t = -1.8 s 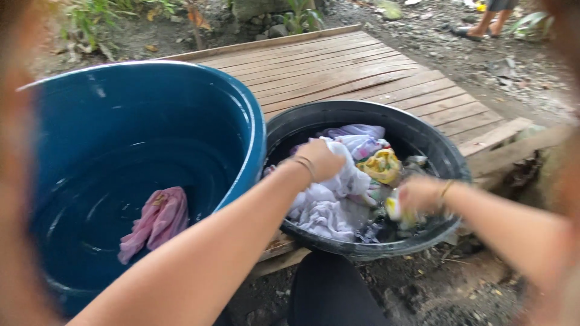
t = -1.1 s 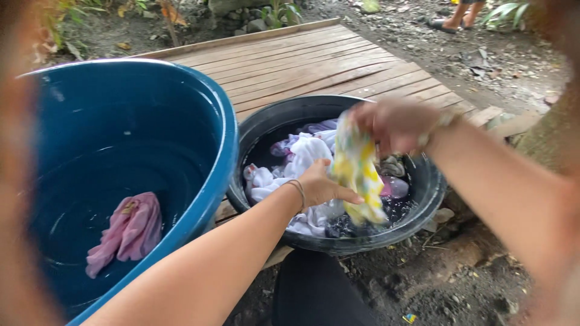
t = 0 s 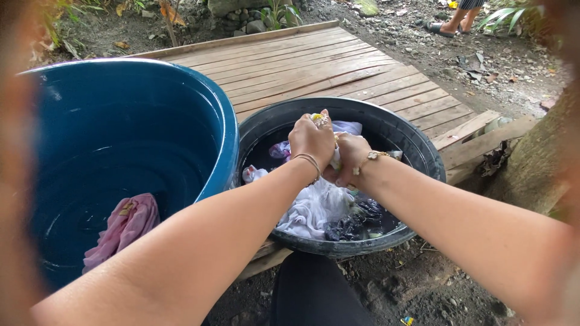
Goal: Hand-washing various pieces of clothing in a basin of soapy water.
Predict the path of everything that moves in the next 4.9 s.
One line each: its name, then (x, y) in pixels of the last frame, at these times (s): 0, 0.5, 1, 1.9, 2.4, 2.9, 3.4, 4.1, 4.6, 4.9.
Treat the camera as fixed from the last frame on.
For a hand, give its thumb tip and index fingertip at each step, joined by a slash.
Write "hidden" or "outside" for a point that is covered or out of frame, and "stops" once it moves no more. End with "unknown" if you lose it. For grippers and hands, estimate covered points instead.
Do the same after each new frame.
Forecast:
white cloth with yellow lemon print: (326, 131) (345, 208) (343, 140) (335, 206) (335, 206) (335, 206) (335, 206) (373, 153) (316, 134) (339, 148)
dark garment with green trim: (361, 220) (361, 220) (361, 220) (343, 224) (357, 209) (366, 220) (368, 179) (365, 142) (335, 139) (341, 149)
left hand: (327, 112)/(317, 123) (320, 175)/(288, 156) (324, 184)/(294, 168) (329, 199)/(301, 164) (331, 179)/(310, 139) (330, 171)/(303, 136) (358, 207)/(316, 148) (351, 138)/(352, 130) (309, 110)/(328, 118) (337, 114)/(332, 110)
right hand: (325, 140)/(320, 140) (373, 223)/(377, 222) (373, 118)/(379, 118) (356, 239)/(367, 235) (368, 179)/(374, 186) (361, 216)/(367, 215) (364, 121)/(366, 133) (372, 115)/(347, 125) (352, 132)/(331, 134) (369, 123)/(330, 159)

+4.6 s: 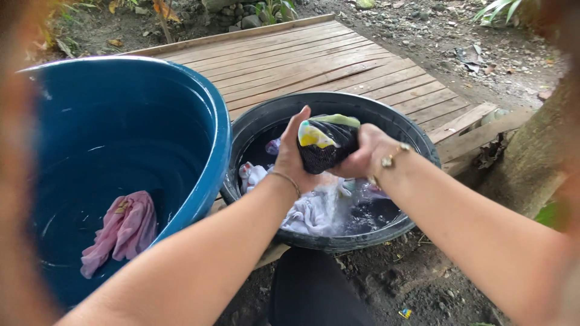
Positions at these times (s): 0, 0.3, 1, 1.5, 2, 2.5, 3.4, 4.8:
white cloth with yellow lemon print: (313, 136) (336, 150) (341, 154) (341, 162) (348, 157) (344, 170) (315, 116) (164, 216)
dark garment with green trim: (330, 145) (338, 155) (347, 172) (345, 183) (356, 143) (340, 175) (324, 103) (172, 190)
white garment: hidden hidden hidden hidden hidden hidden (311, 221) (347, 222)
left hand: (307, 110)/(327, 118) (335, 114)/(330, 109) (326, 140)/(343, 146) (337, 146)/(349, 161) (341, 114)/(341, 113) (346, 147)/(356, 152) (295, 76)/(291, 60) (310, 136)/(293, 128)
right hand: (351, 131)/(329, 134) (368, 123)/(329, 159) (333, 134)/(346, 136) (330, 148)/(342, 141) (345, 115)/(344, 120) (323, 150)/(337, 133) (338, 123)/(341, 122) (361, 235)/(369, 231)

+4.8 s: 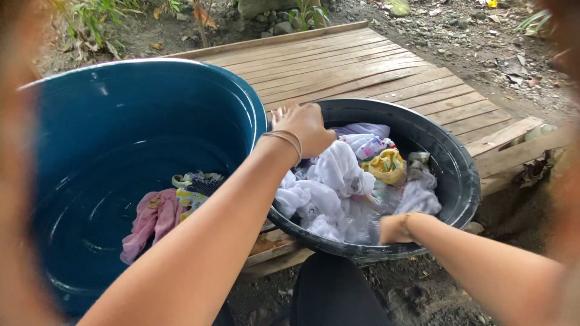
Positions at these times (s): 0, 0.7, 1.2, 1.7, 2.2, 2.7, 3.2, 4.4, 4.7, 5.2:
white garment: (362, 222) (375, 214) (357, 180) (399, 176) (369, 219) (384, 193) (400, 171) (372, 173) (348, 199) (345, 196)
left hand: (330, 134)/(313, 126) (331, 189)/(316, 156) (332, 205)/(325, 199) (326, 178)/(324, 172) (311, 214)/(308, 210) (310, 215)/(304, 207) (314, 218)/(304, 207) (344, 183)/(322, 172) (308, 199)/(298, 181) (337, 220)/(326, 193)
right hand: (376, 236)/(384, 232) (345, 241)/(335, 228) (364, 126)/(360, 142) (414, 139)/(421, 143) (349, 226)/(350, 209) (376, 157)/(383, 167) (397, 134)/(402, 139) (383, 131)/(388, 133) (368, 188)/(372, 183) (343, 174)/(346, 186)

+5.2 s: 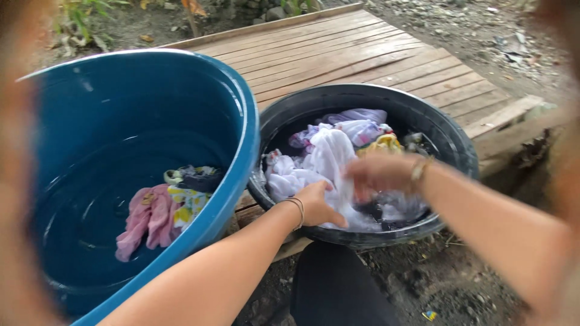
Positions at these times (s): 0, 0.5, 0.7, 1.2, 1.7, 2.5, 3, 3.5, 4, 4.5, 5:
white garment: (349, 199) (360, 158) (354, 159) (350, 159) (349, 141) (351, 146) (348, 146) (346, 170) (263, 139) (136, 241) (136, 241)
white garment: hidden hidden hidden hidden hidden hidden hidden (352, 223) (343, 226) (361, 223) (371, 168)
left hand: (340, 222)/(329, 194) (355, 161)/(360, 133) (348, 142)/(350, 139) (353, 123)/(350, 132) (348, 139)/(354, 147) (364, 144)/(368, 149) (367, 136)/(366, 143) (345, 158)/(354, 125) (244, 91)/(244, 66) (329, 166)/(282, 106) (355, 172)/(349, 175)
right hand: (346, 175)/(349, 187) (359, 148)/(350, 172) (351, 146)/(336, 152) (356, 148)/(339, 163) (354, 141)/(361, 144) (353, 140)/(365, 149) (353, 133)/(365, 140) (358, 171)/(352, 128) (363, 232)/(359, 206) (367, 222)/(373, 222) (410, 80)/(406, 90)

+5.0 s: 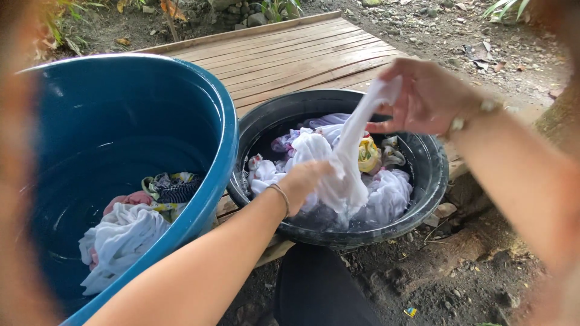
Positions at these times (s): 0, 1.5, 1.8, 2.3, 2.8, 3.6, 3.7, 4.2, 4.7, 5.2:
white garment: (349, 163) (341, 183) (341, 156) (330, 166) (335, 164) (331, 173) (329, 170) (248, 171) (145, 172) (145, 172)
white garment: (388, 197) (388, 197) (388, 197) (388, 197) (388, 197) (388, 197) (388, 197) (377, 209) (331, 156) (349, 213)
left hand: (336, 168)/(331, 171) (350, 200)/(334, 177) (331, 158)/(333, 158) (331, 142)/(326, 140) (341, 131)/(327, 147) (323, 125)/(324, 140) (319, 100)/(317, 118) (222, 86)/(158, 55) (332, 149)/(324, 149) (308, 157)/(305, 158)
right hand: (381, 78)/(378, 88) (346, 151)/(336, 155) (364, 133)/(365, 151) (338, 142)/(316, 157) (322, 200)/(321, 202) (331, 202)/(330, 186) (323, 204)/(316, 166) (384, 215)/(386, 208) (355, 111)/(356, 113) (357, 223)/(346, 208)

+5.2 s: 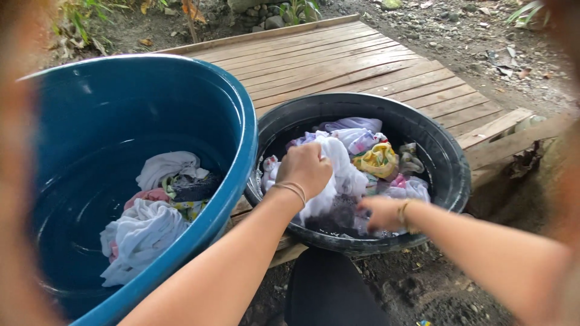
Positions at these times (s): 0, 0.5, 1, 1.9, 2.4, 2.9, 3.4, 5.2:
white garment: (367, 217) (376, 189) (375, 166) (379, 188) (355, 226) (350, 163) (349, 126) (311, 100)
left hand: (323, 159)/(320, 160) (324, 182)/(319, 182) (340, 121)/(338, 118) (326, 207)/(304, 174) (336, 189)/(318, 143) (362, 173)/(343, 144) (371, 122)/(364, 125) (292, 62)/(287, 50)
right hand: (369, 227)/(358, 211) (363, 160)/(361, 161) (417, 33)/(415, 53) (364, 158)/(367, 163) (360, 230)/(358, 230) (369, 84)/(366, 95) (349, 141)/(341, 145) (337, 144)/(337, 148)

